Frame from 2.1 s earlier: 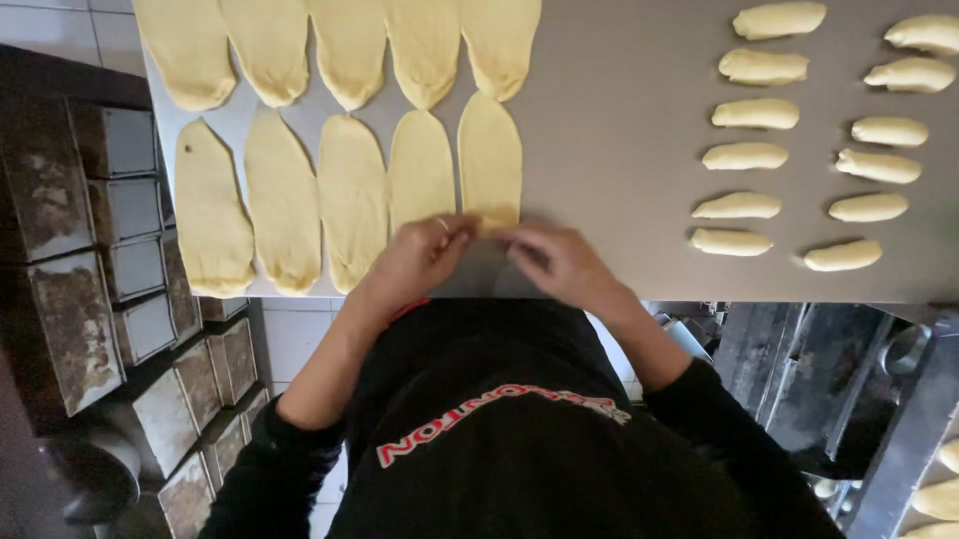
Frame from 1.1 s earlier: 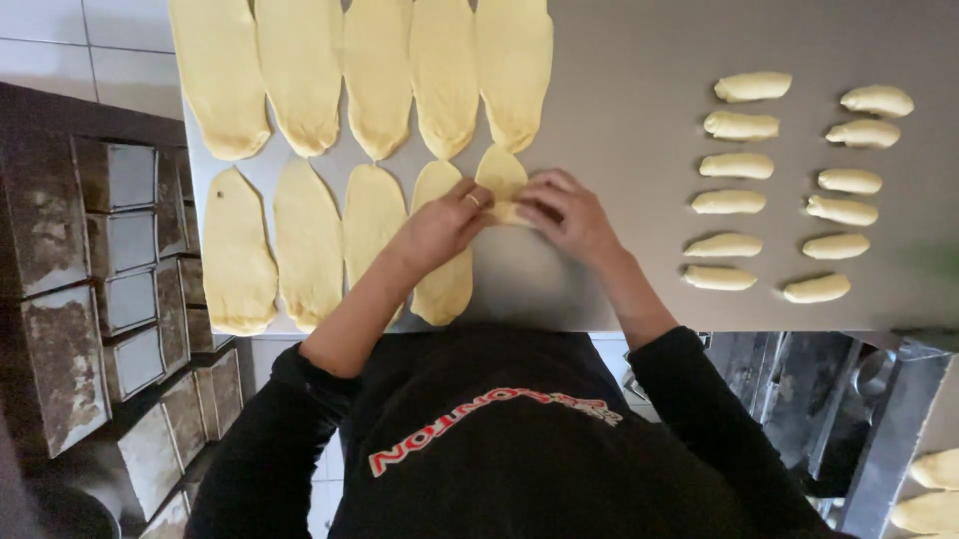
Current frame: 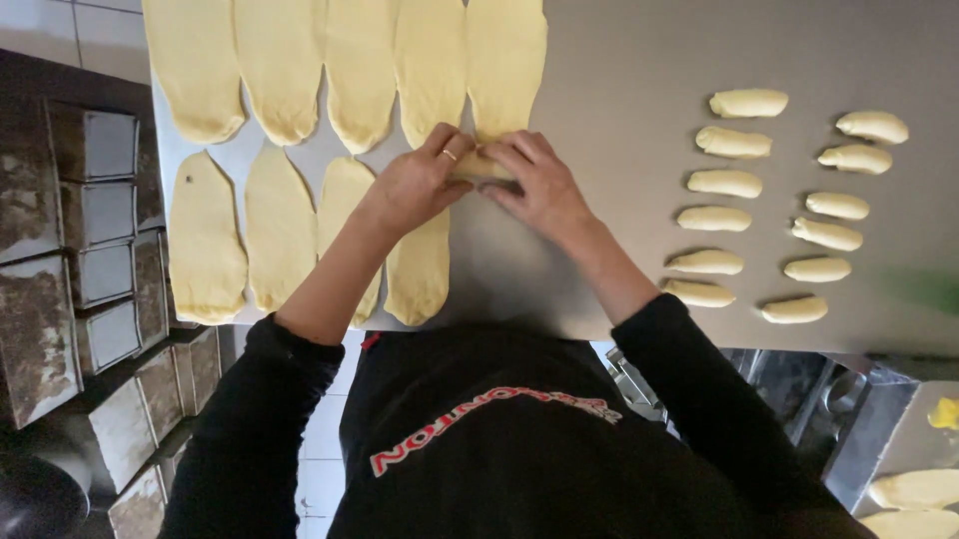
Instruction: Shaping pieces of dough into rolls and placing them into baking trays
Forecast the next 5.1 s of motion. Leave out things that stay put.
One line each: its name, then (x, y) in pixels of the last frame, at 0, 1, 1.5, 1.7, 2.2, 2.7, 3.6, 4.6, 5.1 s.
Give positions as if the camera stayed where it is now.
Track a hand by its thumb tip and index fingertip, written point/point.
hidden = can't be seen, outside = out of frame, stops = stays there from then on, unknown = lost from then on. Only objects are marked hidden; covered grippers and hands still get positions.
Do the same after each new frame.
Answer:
yellow dough piece: (482, 165) (602, 294) stops
yellow dough piece: (505, 63) (505, 63) (499, 25) (502, 20) outside outside (603, 259) stops
yellow dough piece: (418, 262) (418, 262) (418, 262) (418, 262) (418, 262) (418, 262) (418, 262) (415, 209) (418, 191)
left hand: (467, 193)/(473, 145) (469, 182)/(472, 167) (480, 80)/(485, 45) (475, 48)/(470, 17) outside outside (513, 277)/(520, 239) (408, 269)/(408, 235) (400, 209)/(389, 182)
right hand: (482, 191)/(483, 155) (550, 213)/(542, 187) (513, 75)/(518, 52) (519, 13)/(535, 15) outside outside (623, 256)/(639, 208) (406, 276)/(410, 253) (441, 196)/(444, 181)

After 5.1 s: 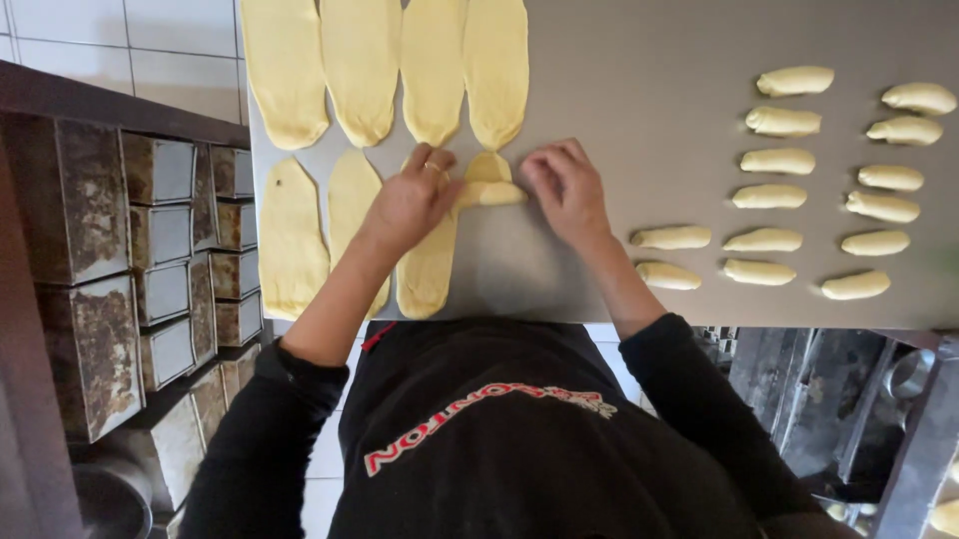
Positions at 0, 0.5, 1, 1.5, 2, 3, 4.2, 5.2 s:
yellow dough piece: (489, 186) (487, 166) (606, 207) (678, 214) stops
yellow dough piece: (496, 67) (496, 67) (496, 67) (496, 67) (497, 50) outside (675, 179) (675, 179)
yellow dough piece: (426, 262) (426, 262) (426, 262) (426, 262) (426, 262) (426, 262) (423, 226) (427, 196)
left hand: (470, 205)/(459, 180) (463, 178)/(459, 141) (572, 228)/(589, 191) (484, 175)/(487, 174) (475, 81)/(471, 53) outside (409, 275)/(404, 258) (413, 225)/(416, 178)
right hand: (515, 186)/(516, 172) (509, 163)/(507, 145) (621, 216)/(622, 187) (532, 201)/(523, 185) (509, 69)/(510, 45) outside (443, 279)/(442, 256) (431, 217)/(437, 192)

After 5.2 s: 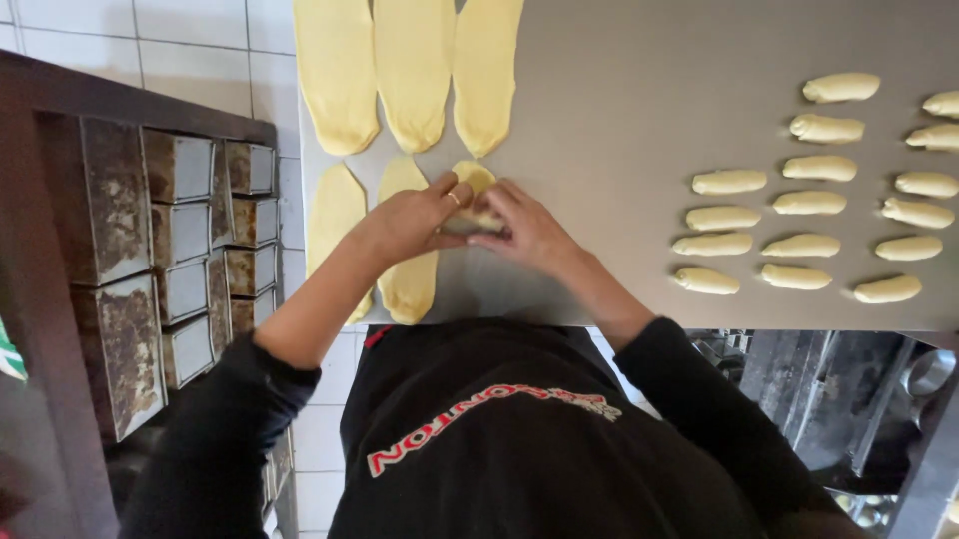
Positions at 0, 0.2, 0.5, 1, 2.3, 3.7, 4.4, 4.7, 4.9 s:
yellow dough piece: (475, 198) (476, 178) (473, 167) (727, 142) stops
yellow dough piece: (485, 75) (485, 75) (485, 75) (485, 75) (493, 27) (629, 288) (622, 289) stops
yellow dough piece: (408, 277) (408, 277) (408, 277) (408, 277) (408, 277) (408, 277) (414, 214) (409, 199) (408, 208)
left hand: (459, 226)/(463, 179) (451, 184)/(454, 150) (457, 197)/(455, 146) (483, 172)/(484, 139) (476, 51)/(477, 17) (400, 301)/(396, 271) (398, 275)/(395, 246) (400, 253)/(392, 221) (402, 243)/(390, 204)
right hand: (483, 219)/(489, 194) (489, 196)/(496, 168) (489, 192)/(488, 157) (732, 162)/(734, 121) (498, 39)/(511, 15) (636, 304)/(627, 271) (418, 270)/(418, 245) (416, 249)/(419, 226) (417, 225)/(426, 201)

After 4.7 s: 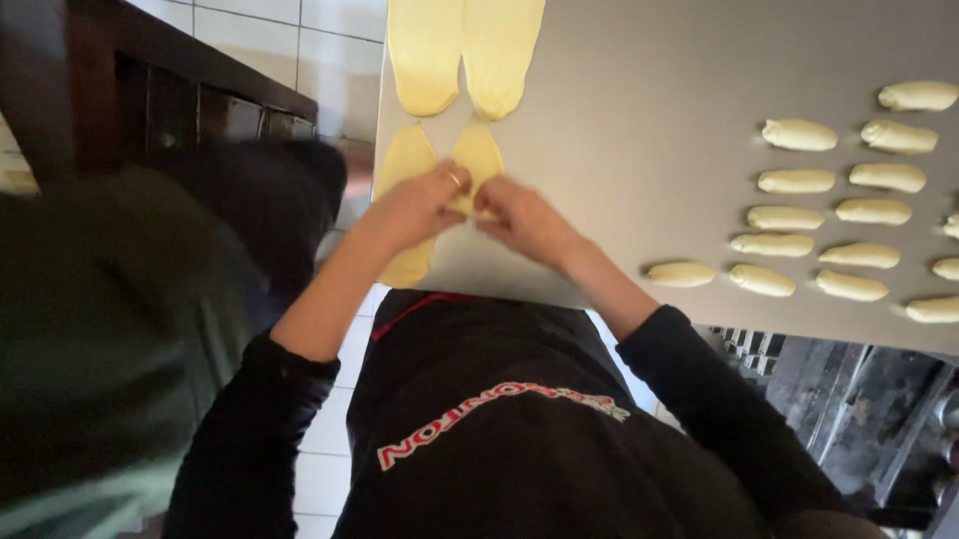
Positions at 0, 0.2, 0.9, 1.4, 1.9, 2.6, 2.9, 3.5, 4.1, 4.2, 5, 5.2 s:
yellow dough piece: (475, 169) (473, 178) (476, 142) (680, 234) stops
yellow dough piece: (501, 54) (501, 54) (501, 54) (501, 54) (501, 54) outside outside outside (689, 212) stops
yellow dough piece with dark speck: (406, 168) (406, 168) (406, 168) (406, 168) (406, 168) (406, 168) (406, 168) (406, 168) (406, 168) (406, 168) (400, 201) (403, 188)
left hand: (465, 220)/(461, 187) (468, 210)/(460, 170) (462, 164)/(466, 111) (487, 170)/(491, 129) (462, 15)/(464, 18) (481, 6)/outside (483, 28)/outside outside (377, 230)/(375, 213) (373, 260)/(371, 243) (384, 246)/(378, 208) (385, 219)/(382, 192)
right hand: (481, 218)/(487, 195) (488, 192)/(498, 169) (487, 169)/(483, 132) (705, 239)/(705, 201) (536, 29)/(537, 14) outside (509, 7)/outside outside (713, 215)/(695, 195) (693, 211)/(681, 179) (416, 239)/(421, 214) (421, 213)/(421, 200)

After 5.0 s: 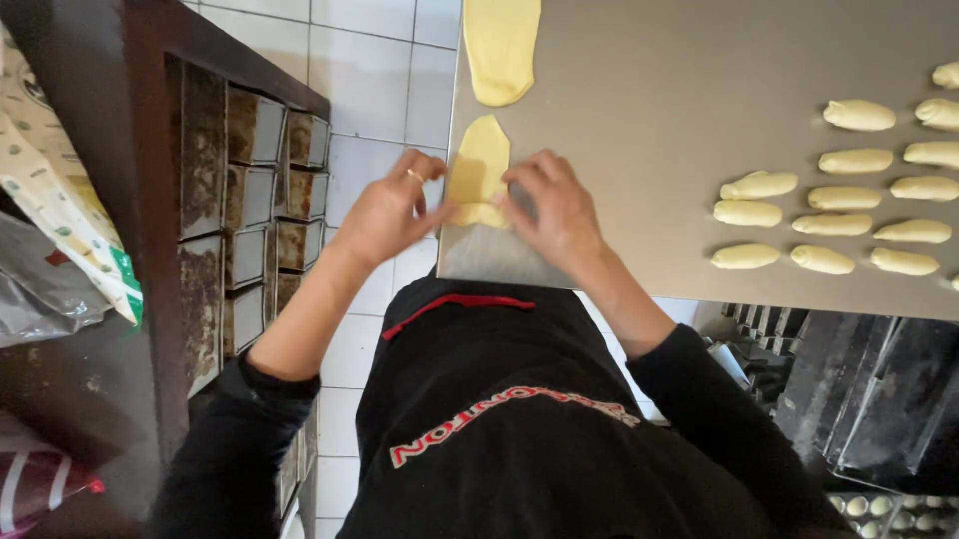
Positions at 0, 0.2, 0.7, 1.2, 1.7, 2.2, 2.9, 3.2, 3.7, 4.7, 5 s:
yellow dough piece with dark speck: (478, 180) (480, 168) (485, 157) (480, 135) (563, 127) (767, 145) stops
yellow dough piece: (501, 48) (501, 48) (501, 48) (501, 48) (501, 48) (501, 48) outside outside outside (674, 203) (657, 204)
left hand: (458, 227)/(452, 189) (458, 200)/(456, 172) (476, 192)/(470, 148) (468, 155)/(451, 115) (567, 145)/(563, 90) (492, 137)/(491, 133) (499, 7)/outside outside outside (671, 187)/(677, 143) (632, 160)/(679, 169)
right hand: (491, 219)/(495, 193) (497, 193)/(496, 179) (490, 180)/(499, 159) (494, 134)/(505, 110) (597, 136)/(604, 94) (621, 136)/(619, 108) (516, 14)/outside outside outside (724, 219)/(727, 191) (722, 251)/(727, 212)

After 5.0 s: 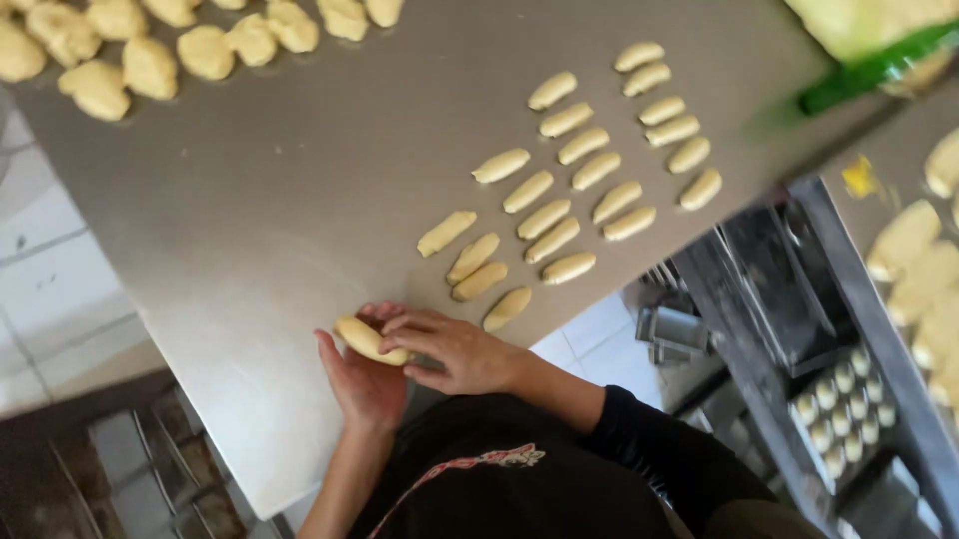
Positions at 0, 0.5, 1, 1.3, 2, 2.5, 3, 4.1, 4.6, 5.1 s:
yellow dough piece: (568, 268) (568, 268) (568, 268) (568, 268) (568, 268) (554, 262) (541, 312) (601, 303) (613, 302) (609, 302)
yellow dough piece: (551, 240) (551, 240) (551, 240) (551, 240) (551, 240) (542, 251) (533, 292) (594, 285) (610, 285) (605, 284)
yellow dough piece: (544, 219) (544, 219) (544, 219) (544, 219) (544, 219) (524, 238) hidden hidden hidden hidden
yellow dough piece: (527, 192) (527, 192) (527, 192) (527, 192) (527, 192) (527, 192) (527, 192) (622, 355) stops
yellow dough piece: (501, 165) (501, 165) (501, 165) (501, 165) (501, 165) (501, 165) (501, 165) (596, 349) stops
yellow dough piece: (506, 308) (506, 308) (506, 308) (506, 308) (483, 367) (498, 354) (557, 341) (599, 318) hidden hidden
yellow dough piece: (479, 281) (479, 281) (479, 281) (479, 281) (456, 321) (466, 308) (498, 261) (563, 255) (578, 263) hidden
yellow dough piece: (474, 258) (460, 263) (454, 341) (432, 356) (463, 331) (482, 316) (521, 266) hidden hidden hidden
yellow dough piece with dark speck: (447, 232) (436, 237) (456, 326) (426, 337) (454, 301) (462, 290) (497, 240) (568, 233) hidden hidden
yellow dough piece: (372, 341) (438, 358) (475, 354) (442, 374) (462, 350) (476, 338) (507, 286) (569, 279) (586, 280) (581, 281)
small dough roll: (629, 223) (629, 223) (629, 223) (629, 223) (629, 223) (629, 223) (629, 223) (633, 221) (577, 240) hidden
small dough roll: (616, 201) (616, 201) (616, 201) (616, 201) (616, 201) (616, 201) hidden (614, 211) (595, 235) hidden
small dough roll: (595, 171) (595, 171) (595, 171) (595, 171) (595, 171) (595, 171) (595, 171) (595, 171) (592, 178) (581, 256)
small dough roll: (583, 145) (583, 145) (583, 145) (583, 145) (583, 145) (583, 145) (583, 145) (583, 145) (578, 153) (576, 224)
left hand: (319, 331)/(370, 306) (394, 373)/(417, 344) (421, 381)/(437, 310) (378, 403)/(396, 331) (405, 337)/(447, 277) (432, 339)/(426, 277) (474, 288)/(464, 232) (549, 270)/(542, 216) (554, 263)/(574, 213) (572, 231)/(590, 202)
right hand: (404, 368)/(380, 342) (489, 256)/(459, 249) (521, 355)/(489, 352) (518, 351)/(466, 327) (520, 363)/(477, 338) (573, 269)/(543, 250) (585, 243)/(548, 207) (654, 229)/(624, 206) (617, 179)/(594, 164) (605, 157)/(578, 124)

